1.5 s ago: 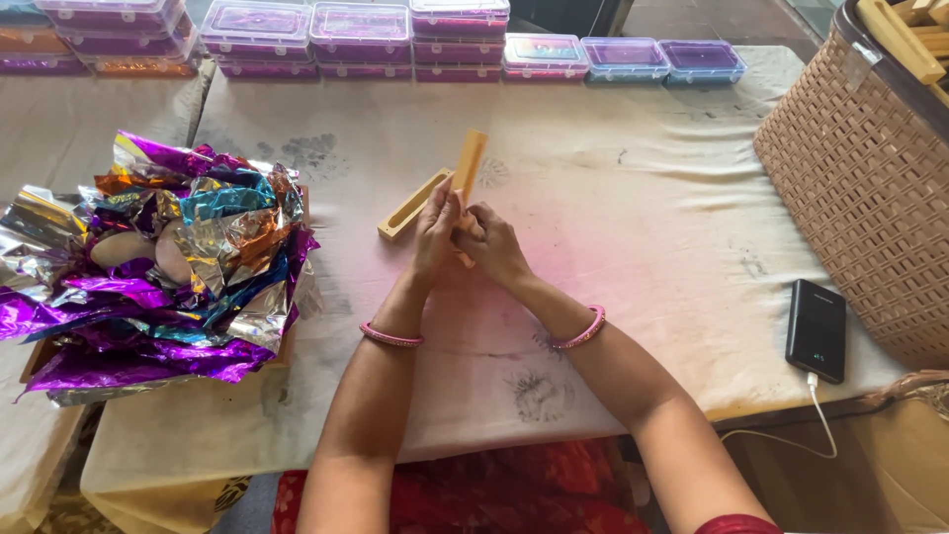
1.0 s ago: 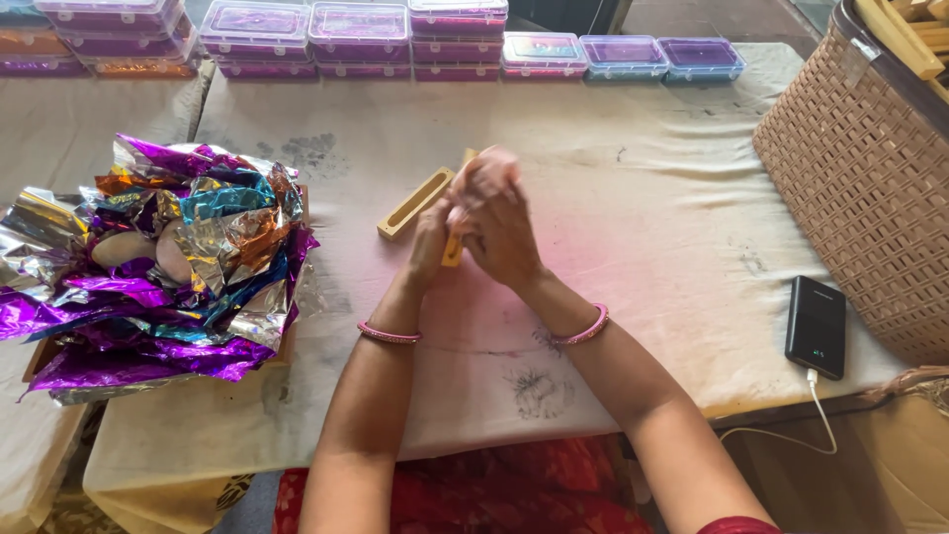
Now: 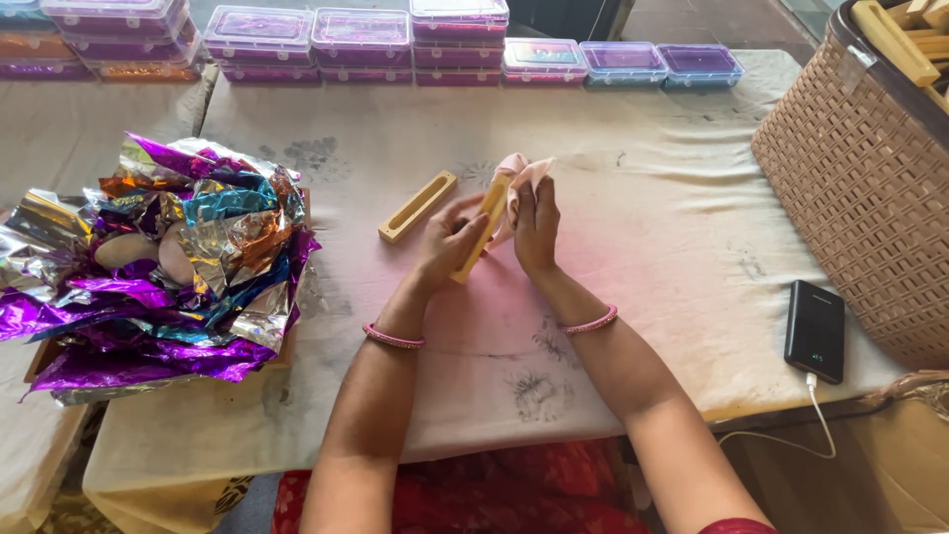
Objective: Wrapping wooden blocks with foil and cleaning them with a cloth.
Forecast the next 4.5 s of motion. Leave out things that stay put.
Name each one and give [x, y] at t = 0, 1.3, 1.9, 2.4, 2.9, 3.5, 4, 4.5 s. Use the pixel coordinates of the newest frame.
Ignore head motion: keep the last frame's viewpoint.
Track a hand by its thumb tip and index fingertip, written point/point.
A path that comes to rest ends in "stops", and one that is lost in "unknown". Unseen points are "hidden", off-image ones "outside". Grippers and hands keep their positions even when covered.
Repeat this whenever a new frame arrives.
slotted wooden block: [480, 227] [476, 238] [468, 203] [474, 228] [490, 237] [492, 226] [491, 226] [505, 220]
slotted wooden block: [417, 206] [417, 206] [417, 206] [465, 212] [482, 222] [479, 212] [475, 213] [494, 204]
pale pink cloth: [516, 181] [513, 180] [534, 179] [500, 190] [534, 185] [529, 179] [495, 185] [468, 197]
left hand: [483, 216]/[484, 200] [473, 217]/[490, 213] [478, 216]/[472, 187] [478, 247]/[451, 195] [475, 262]/[447, 175] [473, 254]/[439, 171] [468, 247]/[434, 168] [471, 247]/[433, 167]
right hand: [522, 189]/[518, 182] [495, 202]/[505, 193] [527, 180]/[537, 172] [498, 210]/[500, 188] [514, 200]/[532, 173] [506, 201]/[512, 189] [473, 211]/[481, 188] [466, 230]/[461, 209]

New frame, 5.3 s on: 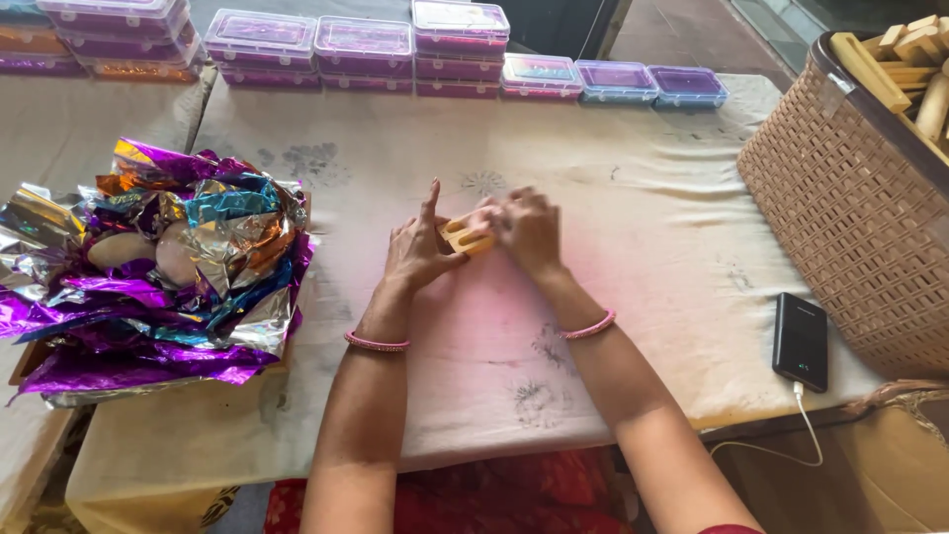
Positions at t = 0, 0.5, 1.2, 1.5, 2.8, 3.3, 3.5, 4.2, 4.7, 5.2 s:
pale pink cloth: [494, 215] [456, 228] [509, 205] [465, 228] [502, 210] [513, 216] [474, 232] [472, 237] [486, 237] [475, 238]
right hand: [493, 218]/[500, 210] [460, 235]/[454, 222] [491, 216]/[495, 206] [464, 238]/[451, 218] [497, 215]/[497, 191] [494, 220]/[500, 214] [464, 232]/[468, 215] [454, 252]/[446, 238] [456, 245]/[450, 231] [463, 244]/[454, 235]

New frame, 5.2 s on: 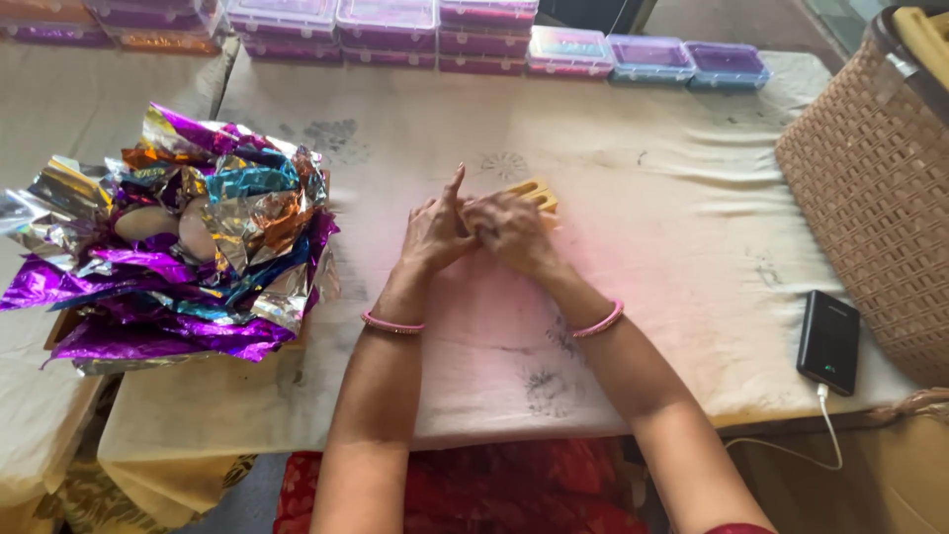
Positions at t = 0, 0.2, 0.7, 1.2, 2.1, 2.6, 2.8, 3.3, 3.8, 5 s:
slotted wooden block: [517, 212] [510, 217] [499, 202] [506, 165] [501, 215] [501, 202] [521, 195] [501, 215] stops
slotted wooden block: [506, 197] [497, 201] [492, 188] [484, 160] [489, 202] [492, 194] [511, 185] [490, 200] stops
pale pink cloth: [492, 220] [484, 227] [510, 218] [481, 215] [521, 183] [521, 179] [568, 165] [523, 183] [520, 181] [533, 183]
left hand: [480, 242]/[456, 165] [484, 242]/[457, 165] [483, 224]/[476, 170] [456, 186]/[488, 194] [471, 197]/[497, 202] [485, 201]/[495, 190] [509, 217]/[494, 168] [484, 246]/[454, 159] [482, 240]/[448, 153] [477, 239]/[446, 157]
right hand: [480, 225]/[471, 215] [490, 233]/[487, 228] [492, 220]/[483, 219] [479, 227]/[469, 208] [516, 180]/[525, 143] [516, 184]/[515, 160] [565, 169]/[577, 147] [511, 201]/[517, 184] [509, 196]/[512, 181] [517, 194]/[518, 175]

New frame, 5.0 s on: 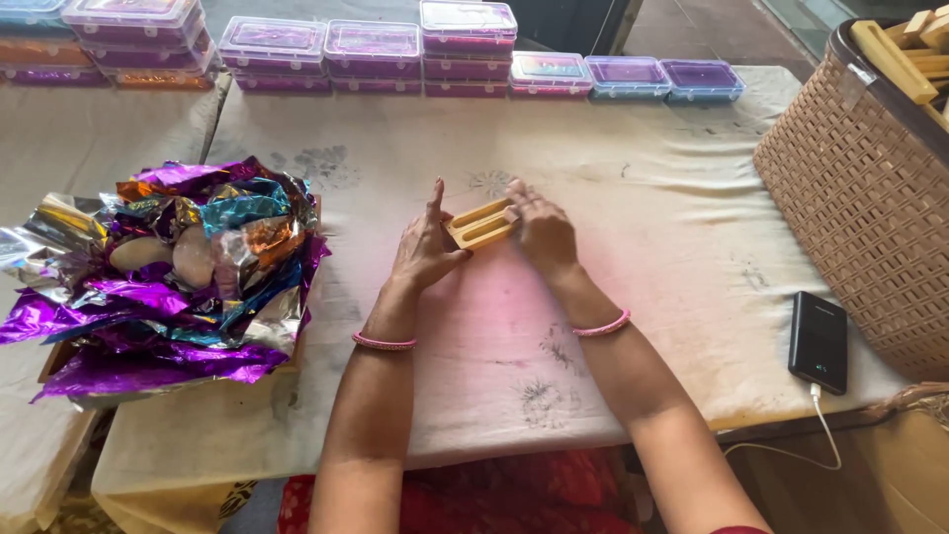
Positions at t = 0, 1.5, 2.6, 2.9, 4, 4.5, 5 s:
pale pink cloth: [520, 200] [492, 212] [465, 211] [516, 196] [466, 214] [456, 222] [469, 221]
right hand: [505, 211]/[506, 193] [486, 220]/[481, 203] [468, 234]/[458, 203] [498, 211]/[506, 183] [468, 233]/[459, 214] [458, 236]/[451, 221] [471, 229]/[467, 219]

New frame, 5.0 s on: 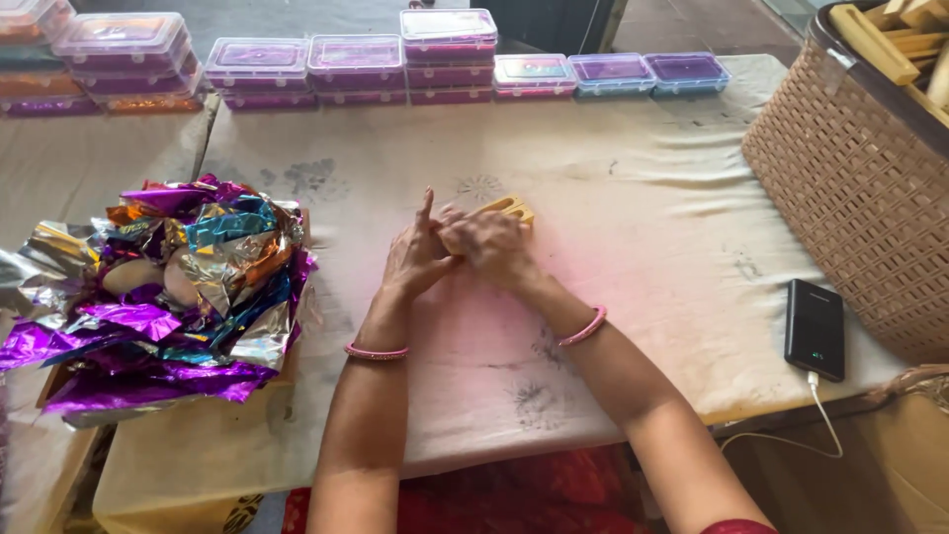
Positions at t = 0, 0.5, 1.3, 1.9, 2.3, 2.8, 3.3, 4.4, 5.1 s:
slotted wooden block: [497, 228] [485, 237] [482, 235] [485, 192] [490, 202] [490, 303] stops
slotted wooden block: [485, 214] [476, 222] [480, 214] [478, 176] [483, 188] [532, 222] [518, 213] [401, 241] [392, 222]
pale pink cloth: [457, 227] [497, 207] [515, 189] [456, 193] [443, 205] [545, 184] [518, 186] [416, 248] [433, 263]
left hand: [460, 267]/[425, 188] [461, 264]/[426, 190] [476, 253]/[463, 203] [444, 217]/[470, 216] [448, 223]/[474, 219] [476, 229]/[483, 210] [511, 260]/[496, 221] [381, 205]/[378, 198] [392, 196]/[384, 182]
right hand: [459, 235]/[455, 225] [495, 218]/[494, 207] [529, 202]/[523, 194] [455, 247]/[448, 214] [449, 256]/[453, 207] [568, 179]/[548, 185] [551, 185]/[536, 185] [426, 283]/[417, 255] [437, 261]/[426, 254]

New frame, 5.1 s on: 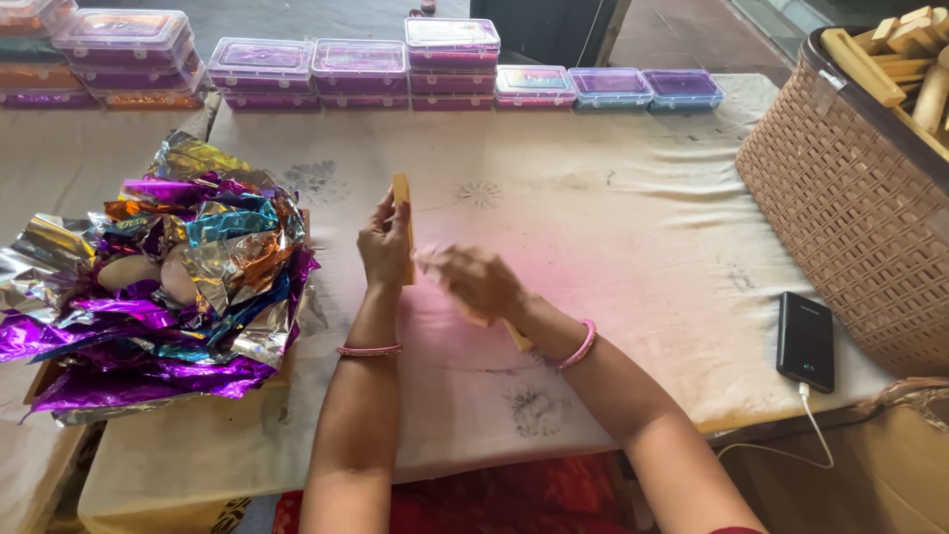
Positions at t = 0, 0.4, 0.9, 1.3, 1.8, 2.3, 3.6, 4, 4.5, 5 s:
slotted wooden block: [506, 316] [511, 310] [510, 279] [507, 217] [452, 225] [438, 212] [469, 260] [441, 224] [475, 243] [446, 226]
pale pink cloth: [443, 270] [523, 222] [523, 211] [536, 192] [468, 186] [459, 217] [487, 210] [487, 216] [526, 229] [481, 228]
left hand: [402, 202]/[395, 188] [515, 319]/[517, 273] [505, 284]/[495, 263] [491, 235]/[492, 217] [439, 212]/[460, 200] [420, 214]/[440, 200] [471, 230]/[489, 238] [431, 214]/[450, 207] [494, 249]/[484, 219] [436, 224]/[462, 220]
right hand: [447, 268]/[437, 261] [527, 207]/[545, 191] [539, 202]/[531, 184] [545, 191]/[552, 169] [457, 236]/[453, 205] [472, 247]/[462, 229] [479, 224]/[479, 199] [484, 223]/[484, 198] [538, 193]/[529, 202] [450, 261]/[447, 249]

